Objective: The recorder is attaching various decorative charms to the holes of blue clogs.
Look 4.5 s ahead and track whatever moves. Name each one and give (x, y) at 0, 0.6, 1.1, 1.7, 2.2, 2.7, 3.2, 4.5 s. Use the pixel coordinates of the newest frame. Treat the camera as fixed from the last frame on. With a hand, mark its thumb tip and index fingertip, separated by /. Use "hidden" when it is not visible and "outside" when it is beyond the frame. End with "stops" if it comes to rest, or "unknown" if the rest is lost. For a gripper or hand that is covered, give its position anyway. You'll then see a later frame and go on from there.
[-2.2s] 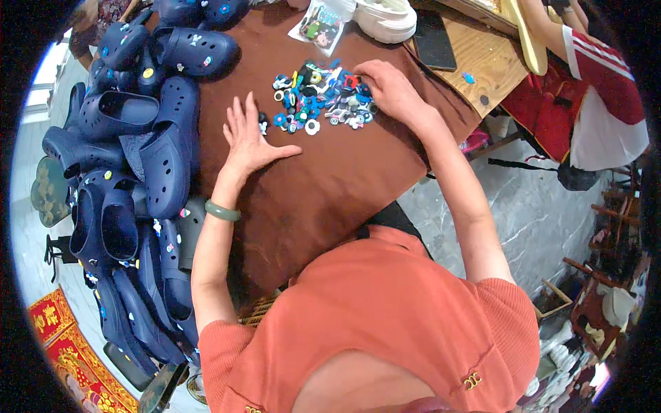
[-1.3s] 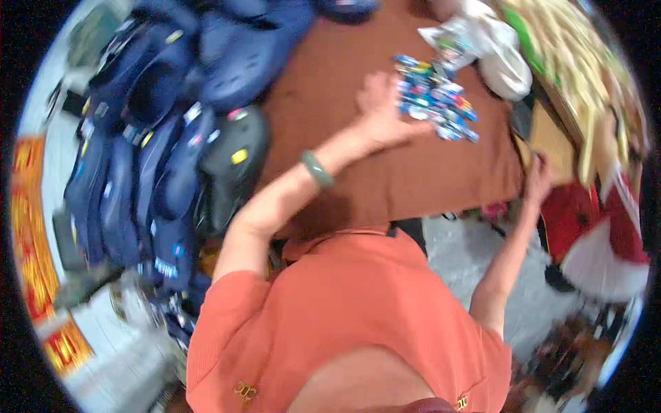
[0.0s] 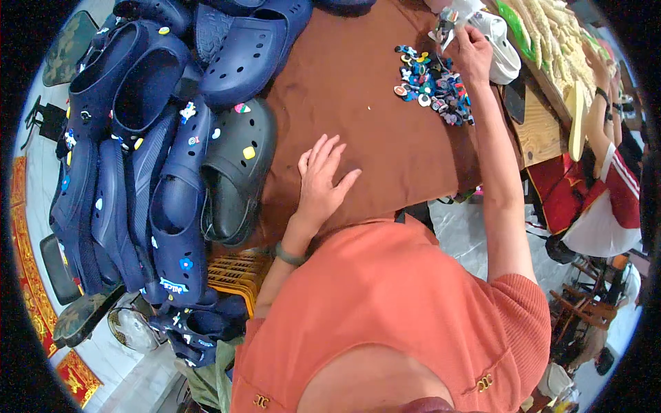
small plastic bag of charms: (448, 28) (348, 171) (371, 173) (381, 173) (381, 179) (380, 175) (376, 174) (379, 161)
left hand: (354, 175)/(343, 146) (330, 178)/(327, 173) (379, 174)/(379, 170) (392, 170)/(389, 173) (387, 182)/(374, 188) (394, 173)/(388, 178) (388, 172)/(377, 184) (374, 166)/(365, 174)
right hand: (458, 29)/(454, 31) (372, 144)/(372, 140) (373, 190)/(389, 174) (394, 189)/(399, 193) (399, 194)/(412, 195) (396, 180)/(407, 183) (378, 185)/(381, 190) (402, 173)/(393, 150)

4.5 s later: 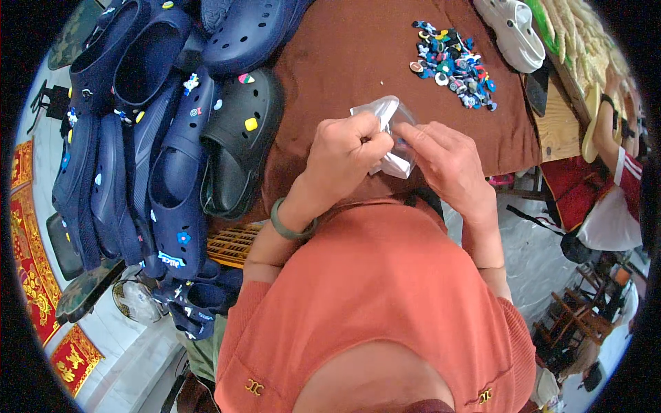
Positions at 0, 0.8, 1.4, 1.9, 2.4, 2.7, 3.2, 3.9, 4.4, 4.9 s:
small plastic bag of charms: (387, 136) (391, 105) (405, 104) (382, 132) (368, 135) (368, 131) (376, 129) (377, 133) outside (469, 2)
left hand: (381, 141)/(371, 148) (386, 130)/(370, 123) (378, 132)/(373, 123) (359, 145)/(359, 136) (350, 142)/(340, 142) (350, 144)/(347, 140) (364, 145)/(360, 141) (356, 142)/(356, 140) (353, 134)/(331, 105) (373, 101)/(355, 98)
right hand: (412, 150)/(403, 124) (406, 118)/(406, 114) (390, 107)/(390, 97) (397, 129)/(393, 122) (384, 136)/(379, 131) (383, 140)/(378, 135) (384, 141)/(381, 137) (411, 147)/(410, 141) (510, 3)/(504, 4) outside

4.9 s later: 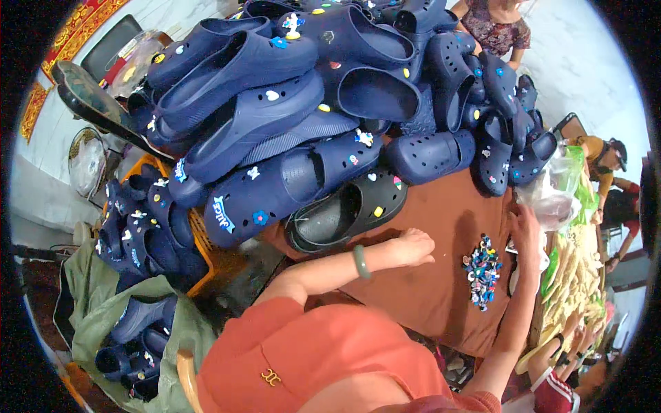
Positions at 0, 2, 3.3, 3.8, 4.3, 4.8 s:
navy blue clog: hidden (445, 270) (421, 248) (436, 277) (433, 294) (423, 266)
navy blue clog: hidden (493, 225) (510, 232) stops
left hand: (433, 262)/(423, 250) (420, 324)/(430, 262) (389, 268)/(394, 228) (422, 285)/(440, 262) (420, 293)/(421, 284) (440, 272)/(440, 266)
right hand: (515, 217)/(521, 209) (483, 258)/(478, 257) (483, 250)/(486, 243) (435, 298)/(460, 264) (476, 305)/(478, 303) (471, 279)/(475, 276)

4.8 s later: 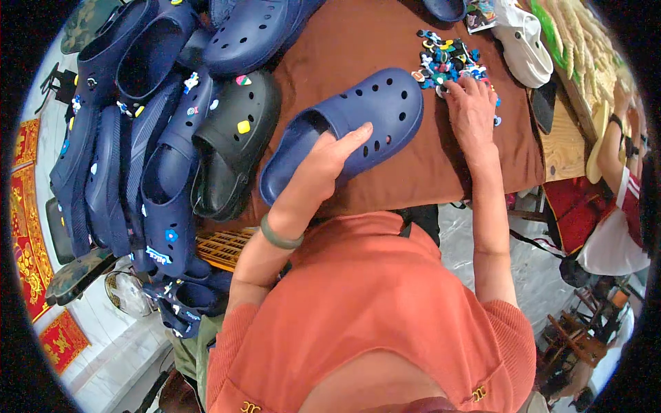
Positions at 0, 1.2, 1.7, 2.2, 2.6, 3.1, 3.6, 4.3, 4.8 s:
navy blue clog: (343, 134) (342, 147) (340, 147) (337, 150) (335, 150) (334, 151) (337, 151) stops
white and blue long-eared character charm: hidden hidden (469, 73) (479, 77) (465, 83) (409, 101) (407, 103) (398, 103) (401, 103)
left hand: (366, 125)/(373, 114) (368, 143)/(373, 131) (368, 151)/(373, 135) (370, 144)/(380, 129) (370, 144)/(381, 129) (375, 143)/(387, 127) (374, 145)/(385, 132) (369, 145)/(381, 136) (367, 136)/(379, 132)
right hand: (447, 94)/(450, 86) (484, 78)/(478, 65) (470, 79)/(468, 59) (471, 77)/(474, 74) (466, 80)/(460, 84) (410, 106)/(413, 101) (406, 114)/(402, 90) (433, 84)/(438, 74) (462, 119)/(463, 107)

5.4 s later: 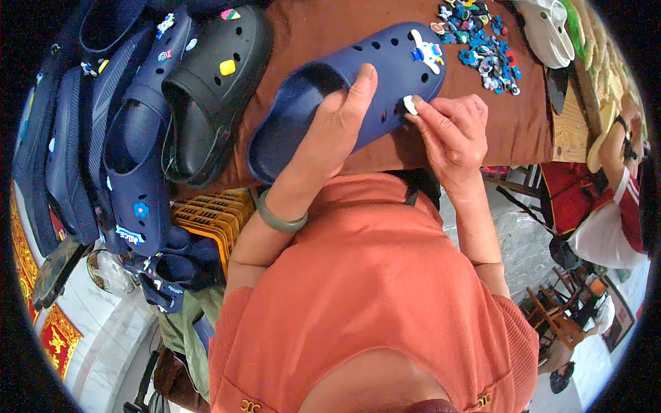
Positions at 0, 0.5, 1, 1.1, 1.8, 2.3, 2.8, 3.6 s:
small white charm: (410, 104) (395, 112) (390, 105) (391, 105) (391, 107) (400, 108) (403, 107) (406, 109)
small red charm: (510, 57) (510, 57) (510, 57) (510, 57) (510, 57) (503, 41) (376, 43) (373, 46)
left hand: (366, 63)/(391, 91) (388, 93)/(388, 112) (389, 111)/(388, 103) (392, 112)/(391, 100) (391, 113)/(385, 95) (400, 111)/(388, 95) (402, 108)/(386, 111) (404, 112)/(382, 123)
right hand: (415, 118)/(418, 102) (411, 149)/(408, 110) (397, 149)/(396, 116) (403, 151)/(399, 117) (518, 59)/(519, 54) (506, 55)/(509, 47) (395, 50)/(387, 40) (400, 55)/(381, 43)

